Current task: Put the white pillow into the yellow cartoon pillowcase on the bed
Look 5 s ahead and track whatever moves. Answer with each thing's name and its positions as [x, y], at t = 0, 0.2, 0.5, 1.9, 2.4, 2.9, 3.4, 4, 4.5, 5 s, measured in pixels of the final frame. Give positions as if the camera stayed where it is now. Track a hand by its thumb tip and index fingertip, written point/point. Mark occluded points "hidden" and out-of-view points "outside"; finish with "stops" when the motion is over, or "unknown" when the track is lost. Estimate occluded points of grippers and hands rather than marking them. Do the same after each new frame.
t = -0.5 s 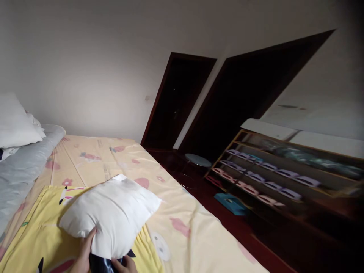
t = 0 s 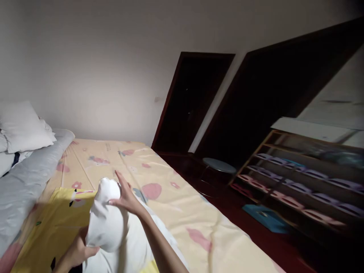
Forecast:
white pillow: [122, 237] [120, 231] [121, 229] [123, 227] [121, 228] [126, 233] [127, 232] [163, 223] [157, 239] [142, 244]
left hand: [99, 246]/[99, 231] [90, 245]/[87, 226] [86, 262]/[82, 239] unknown
right hand: [107, 204]/[113, 175] [100, 198]/[106, 193] [105, 188]/[106, 178] [93, 225]/[84, 197] [90, 203]/[91, 196] outside/[91, 224] [97, 241]/[95, 227] [143, 230]/[122, 208] [113, 229]/[103, 217] [103, 230]/[96, 217]

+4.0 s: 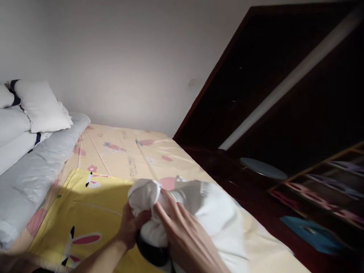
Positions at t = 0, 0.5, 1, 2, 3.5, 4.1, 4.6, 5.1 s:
white pillow: [199, 224] [179, 232] [159, 231] hidden [149, 231] [148, 229] [144, 225] [143, 228]
yellow cartoon pillowcase: [97, 220] [97, 220] [92, 211] [83, 205] [111, 196] [103, 200] [106, 201] [96, 203]
left hand: [150, 210]/[146, 198] [117, 200]/[118, 199] [86, 216]/[92, 206] [81, 233]/[85, 234] [99, 193]/[98, 199] [103, 195]/[101, 201] [104, 198]/[104, 204] [90, 219]/[90, 218]
right hand: [174, 227]/[149, 200] [131, 214]/[121, 202] [120, 213]/[113, 199] unknown

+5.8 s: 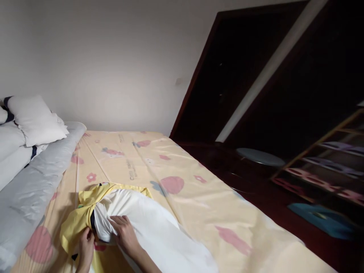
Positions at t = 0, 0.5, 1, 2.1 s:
yellow cartoon pillowcase: [84, 220] [85, 221] hidden [92, 205]
left hand: [96, 229]/[95, 235] [102, 244]/[101, 257] unknown
right hand: [114, 230]/[104, 220] [99, 237]/[95, 234] [124, 212]/[126, 199] [126, 229]/[115, 211]

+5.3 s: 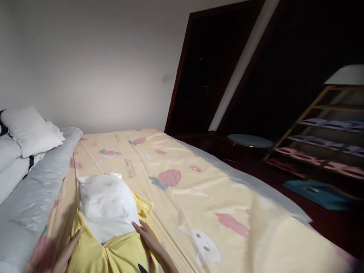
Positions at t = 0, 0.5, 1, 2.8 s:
yellow cartoon pillowcase: hidden [111, 246] [109, 257] [110, 256]

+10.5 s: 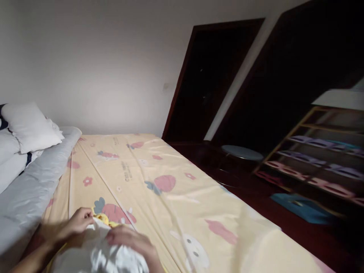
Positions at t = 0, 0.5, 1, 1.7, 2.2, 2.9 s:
white pillow: [102, 254] [101, 235] [108, 230] [109, 225] [105, 223] [102, 220]
yellow cartoon pillowcase: [102, 220] [59, 246] [109, 193] [129, 205] [123, 198] [104, 185]
left hand: [94, 220]/[89, 220] [93, 187]/[86, 193] [91, 183]/[89, 189] [91, 186]/[91, 192] [82, 186]/[82, 190] [76, 191]/[76, 193]
right hand: outside/[105, 249] [122, 211]/[116, 193] [105, 208]/[93, 192] [96, 235]/[96, 212] [98, 220]/[93, 204] [92, 218]/[84, 201]

